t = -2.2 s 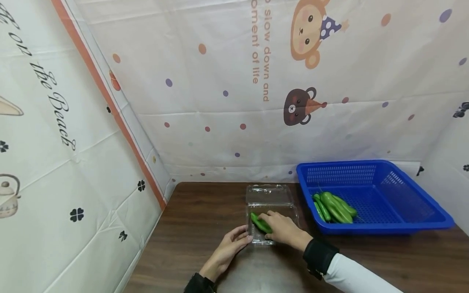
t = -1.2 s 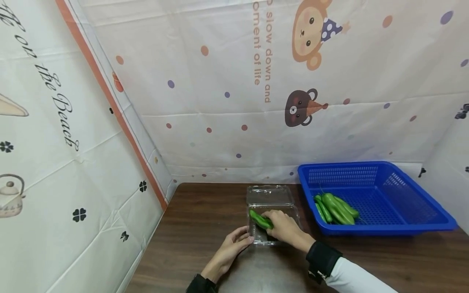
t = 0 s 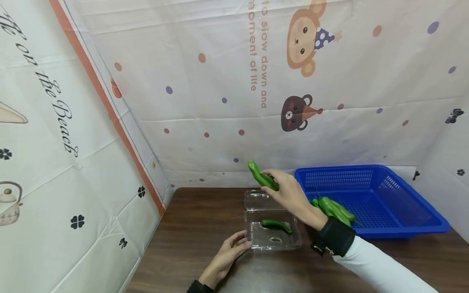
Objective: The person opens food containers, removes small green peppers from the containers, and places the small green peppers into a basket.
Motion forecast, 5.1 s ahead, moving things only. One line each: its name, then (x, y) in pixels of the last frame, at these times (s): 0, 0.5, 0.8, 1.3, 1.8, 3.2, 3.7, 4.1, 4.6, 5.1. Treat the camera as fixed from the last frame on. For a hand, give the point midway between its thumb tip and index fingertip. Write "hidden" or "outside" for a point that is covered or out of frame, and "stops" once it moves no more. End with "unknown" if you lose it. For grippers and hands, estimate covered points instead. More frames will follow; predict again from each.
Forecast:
large green pepper: (264, 179) (278, 164) (291, 152) (318, 141) (335, 147) (318, 208) stops
right hand: (263, 182) (278, 168) (293, 155) (319, 143) (337, 149) (319, 210) (318, 209) (317, 184) (289, 172) (270, 207)

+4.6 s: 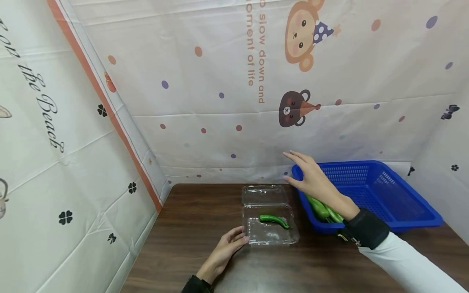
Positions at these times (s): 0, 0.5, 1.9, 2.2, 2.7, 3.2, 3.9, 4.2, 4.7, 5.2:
slim curved dark green pepper: (274, 219) (274, 219) (270, 227) (269, 225) (272, 199) (290, 158) (346, 155) (339, 174) (326, 201) (326, 203)
right hand: (287, 168) (268, 203) (270, 230) (271, 227) (274, 201) (291, 159) (348, 156) (340, 175) (328, 202) (329, 204)

